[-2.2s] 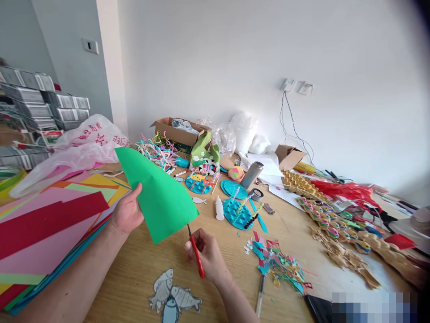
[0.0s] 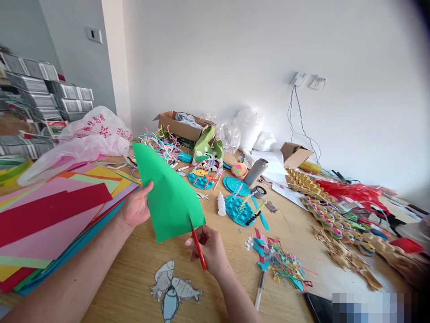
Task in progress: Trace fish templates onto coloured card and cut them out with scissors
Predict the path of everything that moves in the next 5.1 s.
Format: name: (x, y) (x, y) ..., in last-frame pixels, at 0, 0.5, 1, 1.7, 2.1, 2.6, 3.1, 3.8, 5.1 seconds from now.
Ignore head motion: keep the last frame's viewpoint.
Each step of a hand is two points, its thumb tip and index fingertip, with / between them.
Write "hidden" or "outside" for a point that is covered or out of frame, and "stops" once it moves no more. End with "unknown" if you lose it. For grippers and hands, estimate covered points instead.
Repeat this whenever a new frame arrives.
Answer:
large green card sheet: (169, 197) (169, 196) (170, 200) (173, 199) (174, 201) (174, 202) (176, 202) (177, 204) (179, 207)
left hand: (155, 184)/(165, 178) (156, 184)/(166, 180) (157, 184)/(168, 182) (160, 186)/(171, 184) (162, 187)/(174, 185) (163, 188)/(174, 184) (165, 189)/(174, 184) (170, 198)/(176, 188) (172, 202)/(178, 194)
right hand: (181, 241)/(195, 241) (180, 245)/(197, 242) (181, 245)/(194, 243) (182, 240)/(197, 243) (183, 237)/(196, 243) (183, 236)/(197, 242) (185, 233)/(198, 242) (187, 233)/(196, 241) (189, 231)/(199, 243)

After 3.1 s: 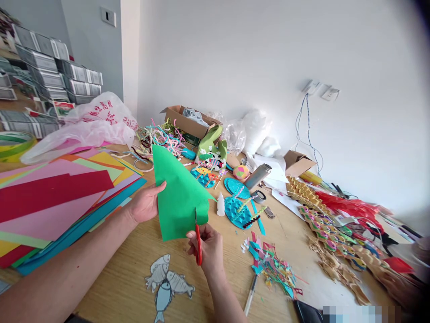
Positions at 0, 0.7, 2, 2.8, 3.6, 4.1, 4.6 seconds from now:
large green card sheet: (178, 197) (179, 199) (181, 202) (181, 203) (180, 205) (170, 201) (173, 207)
red-handled scissors: (198, 240) (199, 241) (200, 241) (200, 241) (200, 242) (223, 270) (226, 253)
left hand: (168, 183)/(178, 179) (173, 193)/(180, 184) (174, 196)/(181, 190) (175, 197)/(181, 190) (174, 198)/(182, 192) (163, 184)/(171, 180) (166, 191)/(174, 186)
right hand: (186, 229)/(196, 239) (188, 229)/(195, 238) (190, 227)/(198, 240) (190, 227)/(199, 240) (188, 229)/(197, 241) (202, 273)/(211, 266) (212, 264)/(221, 260)

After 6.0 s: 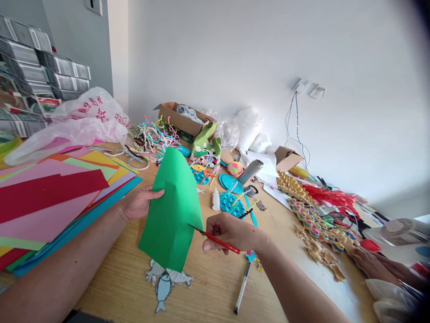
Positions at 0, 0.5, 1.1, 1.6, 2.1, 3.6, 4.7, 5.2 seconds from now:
large green card sheet: (171, 209) (170, 210) (169, 206) (169, 205) (170, 205) (155, 181) (166, 179) (149, 177)
red-handled scissors: (216, 240) (213, 239) (211, 240) (212, 240) (210, 240) (221, 282) (218, 288) (218, 288)
small green card rectangle: hidden hidden hidden (186, 234) (185, 236) (182, 239) (182, 240) (181, 242)
left hand: (166, 192)/(173, 185) (166, 192)/(174, 184) (167, 192)/(175, 186) (167, 190)/(175, 185) (167, 192)/(175, 190) (147, 169)/(155, 165) (142, 163)/(160, 160) (123, 163)/(142, 153)
right hand: (200, 251)/(214, 242) (197, 251)/(212, 240) (194, 248)/(210, 240) (194, 245)/(210, 237) (194, 244)/(208, 238) (222, 275)/(222, 273) (194, 246)/(194, 241) (189, 250)/(193, 238)

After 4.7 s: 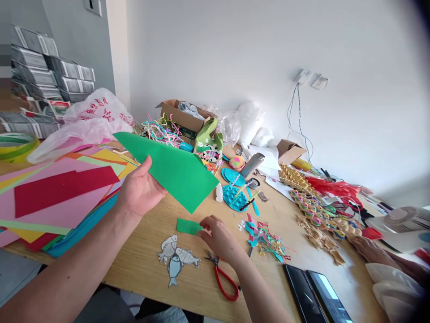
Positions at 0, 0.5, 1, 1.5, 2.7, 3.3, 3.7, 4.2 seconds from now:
large green card sheet: (173, 170) (160, 169) (161, 176) (164, 195) (172, 204) (173, 202) (178, 202) (178, 202)
small green card rectangle: (189, 227) (188, 230) (215, 227) (215, 227) (215, 227) (215, 227) (215, 227) (219, 222)
left hand: (151, 157)/(167, 153) (134, 157)/(150, 148) (139, 169)/(153, 160) (129, 186)/(150, 183) (152, 188)/(157, 180) (151, 190)/(156, 185) (169, 211)/(177, 198) (168, 213)/(175, 199)
right hand: (200, 233)/(200, 228) (196, 237)/(198, 227) (212, 210)/(211, 216) (194, 216)/(190, 198) (205, 216)/(200, 210) (204, 213)/(204, 205) (206, 212)/(206, 206) (215, 233)/(217, 226)

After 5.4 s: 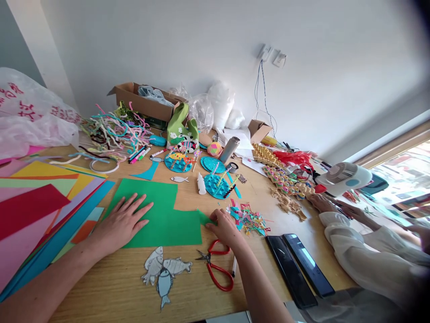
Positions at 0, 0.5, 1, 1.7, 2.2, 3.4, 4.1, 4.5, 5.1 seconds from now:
small green card rectangle: (206, 218) (207, 203) (177, 209) (163, 192) (164, 196) (189, 183) (199, 197) (214, 204) (214, 214)
left hand: (147, 222)/(153, 205) (148, 221)/(153, 204) (169, 212)/(169, 193) (165, 198)/(159, 201) (159, 192)/(152, 193) (159, 201)/(162, 193) stops
right hand: (208, 226)/(210, 222) (211, 211)/(212, 206) (180, 201)/(174, 194) (170, 205)/(171, 197) (175, 199)/(173, 195) (198, 184)/(198, 184) (208, 196)/(207, 195) (224, 206)/(222, 205) (223, 220)/(221, 213)

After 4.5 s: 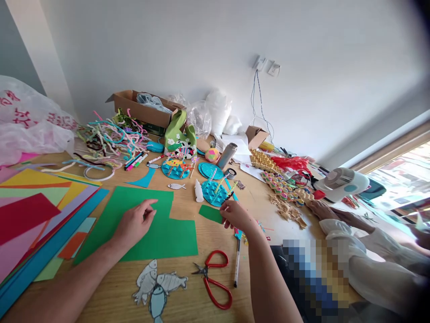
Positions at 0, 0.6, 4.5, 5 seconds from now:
small green card rectangle: (211, 214) (211, 223) (138, 182) (138, 182)
dark red card strip: (21, 221) (21, 221) (21, 221) outside
left hand: (155, 210)/(158, 203) (155, 211)/(158, 203) (101, 296)/(121, 265) outside
right hand: (221, 215)/(220, 213) (221, 229)/(219, 221) unknown

